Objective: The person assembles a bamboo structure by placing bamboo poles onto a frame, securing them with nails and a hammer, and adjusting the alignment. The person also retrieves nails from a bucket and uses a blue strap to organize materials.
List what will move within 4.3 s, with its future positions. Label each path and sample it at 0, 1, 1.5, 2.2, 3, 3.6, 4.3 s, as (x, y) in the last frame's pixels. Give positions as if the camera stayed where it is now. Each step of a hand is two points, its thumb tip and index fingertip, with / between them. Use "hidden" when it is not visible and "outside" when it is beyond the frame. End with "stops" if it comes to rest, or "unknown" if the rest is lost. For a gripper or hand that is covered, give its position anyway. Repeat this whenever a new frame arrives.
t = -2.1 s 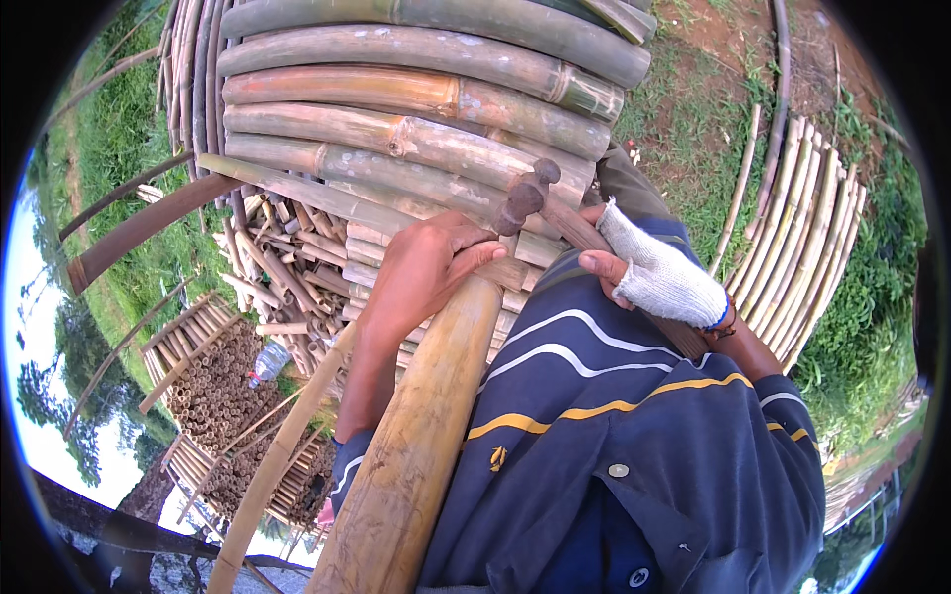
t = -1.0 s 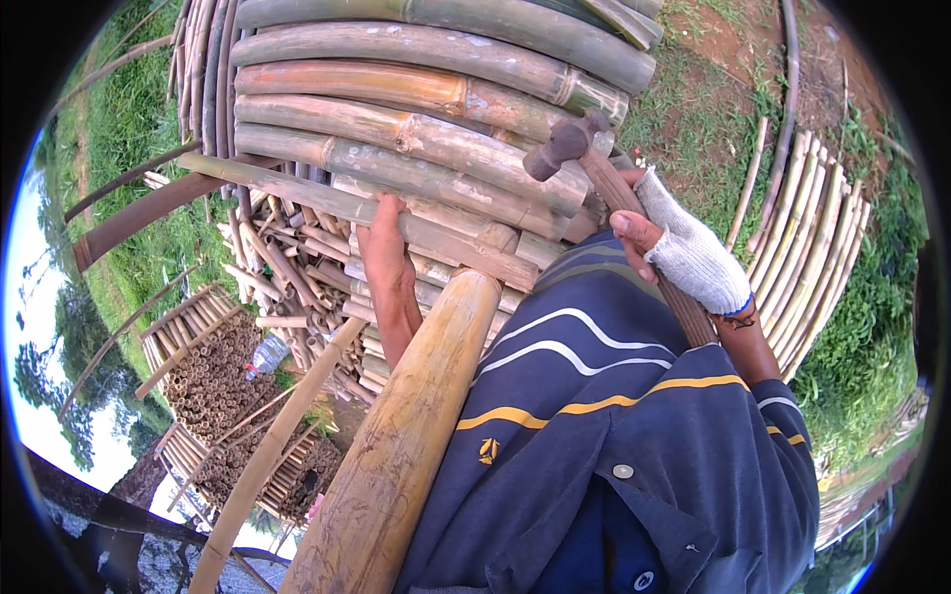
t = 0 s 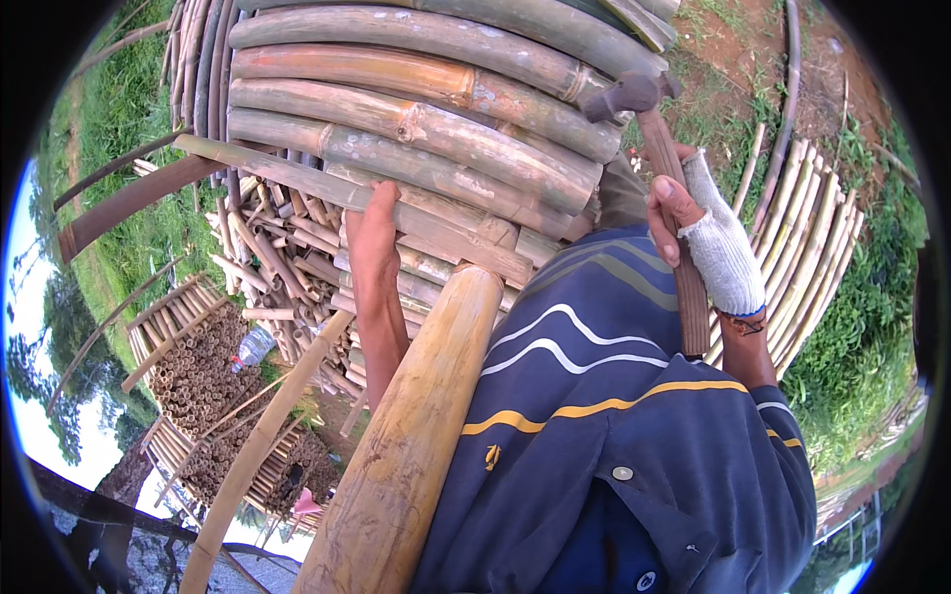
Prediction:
wooden-handled hammer: (664, 163) (575, 257) (604, 225) (582, 218) outside outside outside
greenish split bamboo slat: (364, 200) (365, 197) (365, 201) (361, 201) (326, 196) stops
left hand: (392, 187)/(389, 187) (387, 182)/(389, 181) (386, 183)/(387, 183) (392, 185)/(391, 182) (325, 201)/(335, 194) (284, 212)/(266, 197) (201, 218)/(193, 207)
right hand: (659, 172)/(650, 162) (577, 256)/(580, 232) (592, 234)/(594, 224) (575, 238)/(577, 197) outside (310, 205)/(287, 190) (234, 131)/(239, 128)

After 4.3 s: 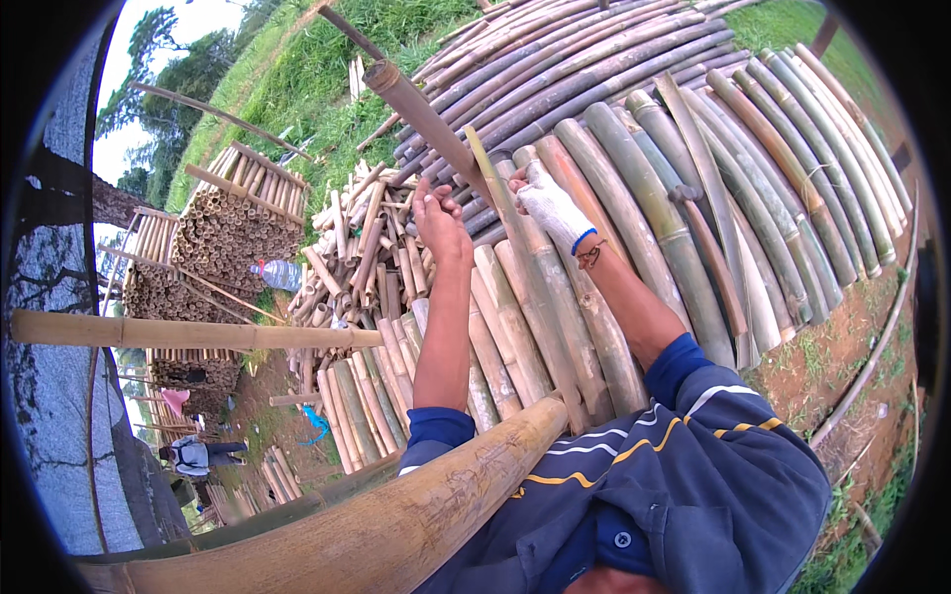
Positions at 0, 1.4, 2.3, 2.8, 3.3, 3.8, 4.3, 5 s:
wooden-handled hammer: (710, 248) (710, 248) (710, 248) (710, 248) (708, 230) (531, 206) (550, 206) (539, 200)
greenish split bamboo slat: (525, 255) (508, 263) (510, 270) stops
left hand: (428, 194)/(427, 179) (414, 139)/(432, 137) (490, 166)/(483, 160) (489, 165)/(487, 161) (490, 169)/(485, 166) (488, 166)/(484, 167) (490, 169)/(485, 166) (501, 175)/(483, 172)
right hand: (509, 182)/(510, 182) (500, 168)/(497, 163) (497, 165)/(501, 157) (633, 178)/(649, 159) (705, 248)/(717, 227) (527, 209)/(536, 200) (536, 212)/(546, 202) (529, 206)/(541, 192)

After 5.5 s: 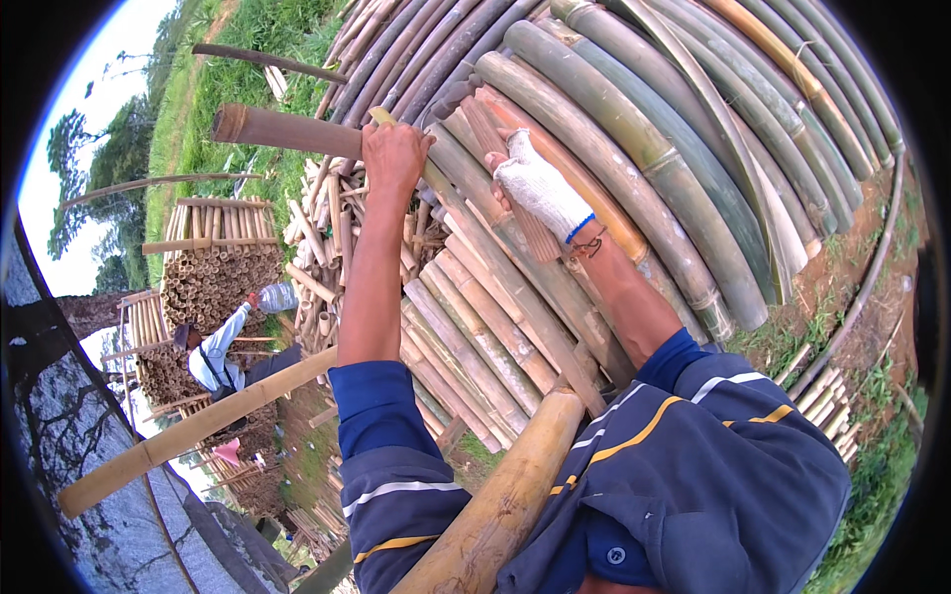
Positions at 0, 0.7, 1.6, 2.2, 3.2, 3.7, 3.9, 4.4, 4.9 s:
wooden-handled hammer: (498, 156) (503, 138) (480, 166) (568, 158) (575, 168) stops
left hand: (434, 136)/(415, 142) (431, 132)/(415, 137) (431, 131)/(416, 135) (485, 165)/(437, 150) (332, 179)/(315, 169) (189, 114)/(233, 87) (216, 112)/(235, 96) (215, 123)/(235, 104) (215, 115)/(240, 92)
right hand: (486, 155)/(498, 133) (492, 137)/(505, 115) (471, 168)/(483, 146) (563, 171)/(570, 147) unknown

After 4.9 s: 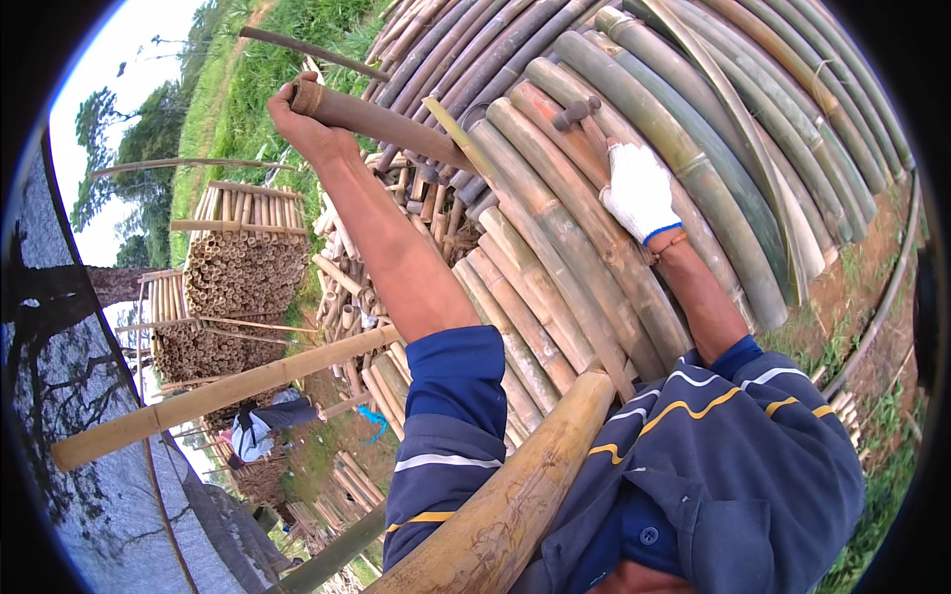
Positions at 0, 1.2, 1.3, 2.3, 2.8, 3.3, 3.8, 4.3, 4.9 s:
wooden-handled hammer: (612, 169) (569, 139) (577, 131) (493, 154) (473, 154) (492, 159) (483, 157) (486, 167) (491, 164)
greenish split bamboo slat: (530, 230) (530, 230) (530, 230) (530, 230) (530, 230) (525, 220) (519, 211) (525, 226) (534, 227)
left hand: (277, 93)/(303, 75) (272, 111)/(296, 88) (271, 110)/(296, 88) (269, 94)/(294, 80) (267, 112)/(285, 97) (273, 103)/(296, 82) (269, 106)/(295, 85) (271, 93)/(295, 82) (393, 82)/(396, 91)
right hand: (609, 182)/(612, 141) (539, 141)/(552, 124) (553, 121)/(567, 105) (462, 132)/(463, 124) (459, 137)/(455, 133) (448, 159)/(471, 128) (442, 150)/(455, 139) (442, 151)/(451, 161) (442, 148)/(458, 133)

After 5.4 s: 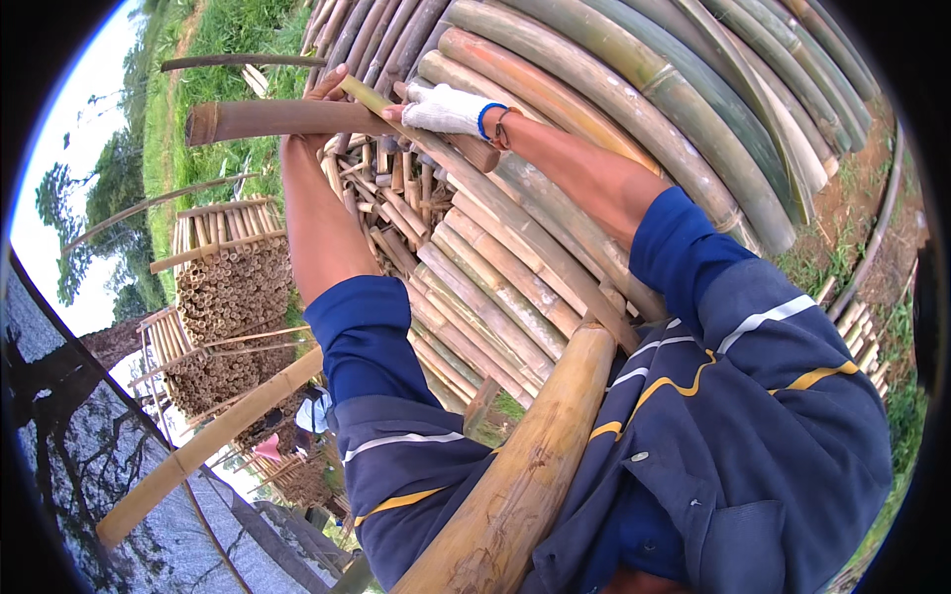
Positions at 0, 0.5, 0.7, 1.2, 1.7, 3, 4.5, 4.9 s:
wooden-handled hammer: (438, 122) (438, 123) (430, 126) (460, 82) (468, 93) (452, 106) (700, 165) (765, 267)
greenish split bamboo slat: (492, 200) (492, 197) (492, 202) (488, 197) (479, 199) (472, 198) (498, 211) (517, 197)
left hand: (340, 68)/(325, 99) (353, 76)/(334, 99) (352, 83)/(350, 98) (352, 76)/(338, 99) (349, 84)/(340, 96) (351, 75)/(355, 85) (321, 105)/(282, 145) (503, 162)/(493, 166)
right hand: (379, 122)/(402, 88) (378, 118)/(395, 84) (374, 123)/(394, 86) (431, 77)/(429, 45) (452, 78)/(441, 50) (437, 87)/(432, 64) (700, 179)/(693, 143) (758, 276)/(758, 234)

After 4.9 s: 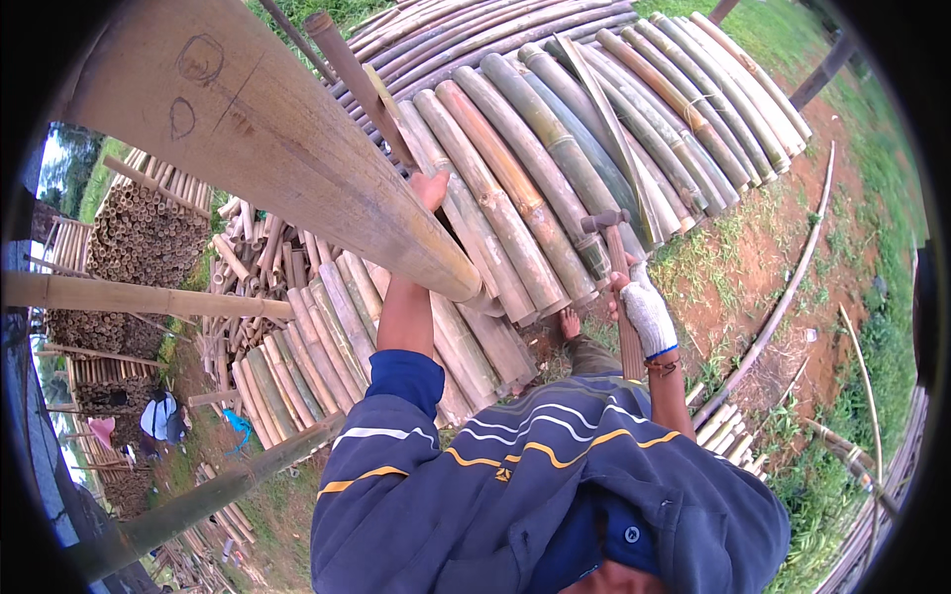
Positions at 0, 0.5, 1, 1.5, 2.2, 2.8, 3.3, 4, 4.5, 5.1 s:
wooden-handled hammer: (621, 275) (681, 250) (755, 302) (771, 277) (827, 232) (836, 182) (819, 151) (798, 99) (771, 42) (751, 68)
greenish split bamboo slat: (441, 198) (412, 180) (428, 165) (428, 165) (428, 165) (428, 165) (428, 165) hidden hidden hidden
pale split bamboo slat: (615, 131) (615, 131) (615, 131) (611, 132) (769, 100) (767, 84) (764, 75) (778, 80) (776, 75) (795, 76)
left hand: (441, 177)/(431, 183) (413, 169)/(403, 179) (580, 277)/(569, 283) (624, 161)/(590, 154) (775, 100)/(761, 93) (771, 89)/(752, 77) (763, 87)/(757, 80) (778, 88)/(765, 87) (800, 125)/(793, 121) (810, 114)/(807, 111)
right hand: (613, 275)/(617, 255) (681, 248)/(677, 228) (753, 298)/(754, 287) (774, 274)/(773, 268) (828, 233)/(825, 228) (837, 180)/(832, 174) (817, 145)/(812, 143) (800, 98)/(789, 92) (778, 49)/(765, 38) (746, 56)/(734, 52)

